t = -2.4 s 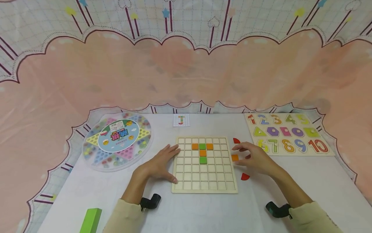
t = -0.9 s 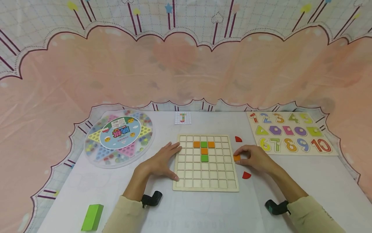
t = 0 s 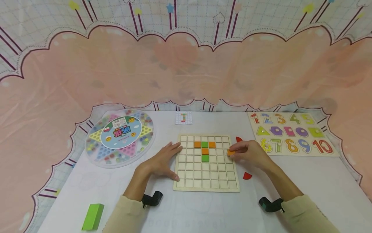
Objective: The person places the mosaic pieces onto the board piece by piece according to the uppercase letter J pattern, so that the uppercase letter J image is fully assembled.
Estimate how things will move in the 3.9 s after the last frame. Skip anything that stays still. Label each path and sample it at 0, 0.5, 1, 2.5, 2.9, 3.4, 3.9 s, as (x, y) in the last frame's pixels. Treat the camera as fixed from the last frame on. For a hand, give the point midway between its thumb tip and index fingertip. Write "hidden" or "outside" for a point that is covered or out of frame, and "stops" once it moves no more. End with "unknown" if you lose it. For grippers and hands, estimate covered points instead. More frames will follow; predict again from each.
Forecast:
orange square tile: (231, 153) (213, 160) (205, 166) stops
right hand: (225, 153) (208, 161) (200, 167) (208, 156) (226, 141) (231, 141) (231, 141)

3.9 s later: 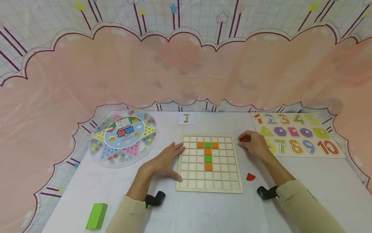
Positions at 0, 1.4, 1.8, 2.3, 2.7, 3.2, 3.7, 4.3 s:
red quarter-circle tile: (243, 140) (226, 150) (215, 162) (209, 172) stops
right hand: (235, 141) (220, 151) (209, 164) (203, 174) (202, 176) (202, 176) (203, 176) (215, 169)

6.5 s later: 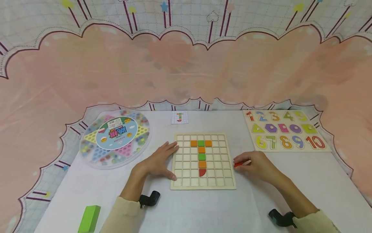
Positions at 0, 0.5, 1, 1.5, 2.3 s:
red quarter-circle tile: (238, 164) (217, 163) (197, 170) stops
right hand: (230, 165) (212, 164) (192, 173) stops

